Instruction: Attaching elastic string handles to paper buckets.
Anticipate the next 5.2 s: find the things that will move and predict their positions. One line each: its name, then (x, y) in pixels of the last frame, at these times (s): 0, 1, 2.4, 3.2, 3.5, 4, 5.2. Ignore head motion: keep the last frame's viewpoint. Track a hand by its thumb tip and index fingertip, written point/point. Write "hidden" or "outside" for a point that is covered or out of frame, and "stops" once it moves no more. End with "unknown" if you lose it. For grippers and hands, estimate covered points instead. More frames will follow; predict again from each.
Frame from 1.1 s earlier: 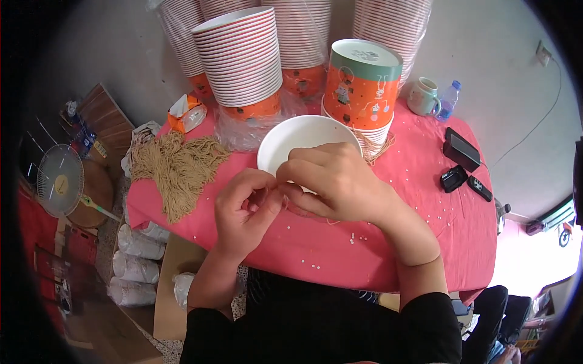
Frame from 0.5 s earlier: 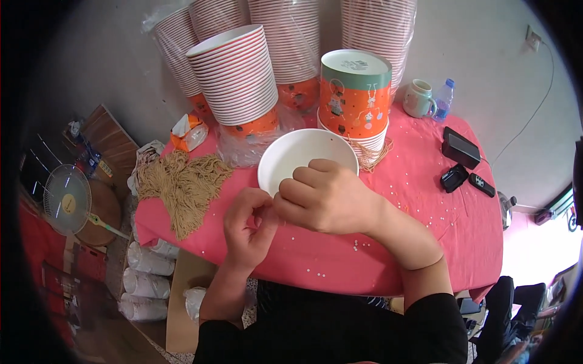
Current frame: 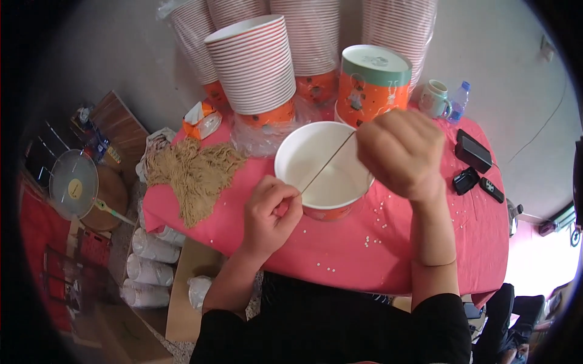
tan elastic string: (329, 161) (334, 137) (352, 132) (362, 134) (360, 146) (354, 164) (329, 149)
left hand: (297, 196)/(297, 194) (304, 187)/(298, 181) (295, 204)/(299, 198) (286, 207)/(289, 202) (296, 211)/(297, 206) (314, 215)/(310, 208) (315, 206)/(315, 195)
right hand: (369, 140)/(373, 134) (350, 144)/(347, 133) (382, 101)/(376, 96) (377, 109)/(373, 106) (385, 123)/(380, 117) (360, 187)/(355, 166) (344, 181)/(343, 178)

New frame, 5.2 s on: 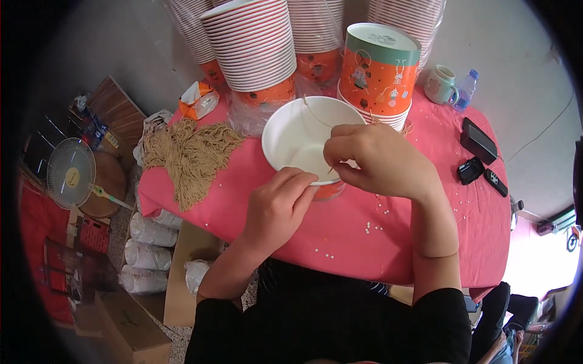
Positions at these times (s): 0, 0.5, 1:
orange paper bucket with white interior: (313, 147) (324, 129) hidden
tan elastic string: (328, 128) (349, 115) (350, 116)
left hand: (313, 190)/(312, 178) (301, 206)/(309, 191) unknown
right hand: (344, 163)/(343, 160) (339, 185)/(342, 183) (338, 188)/(342, 187)

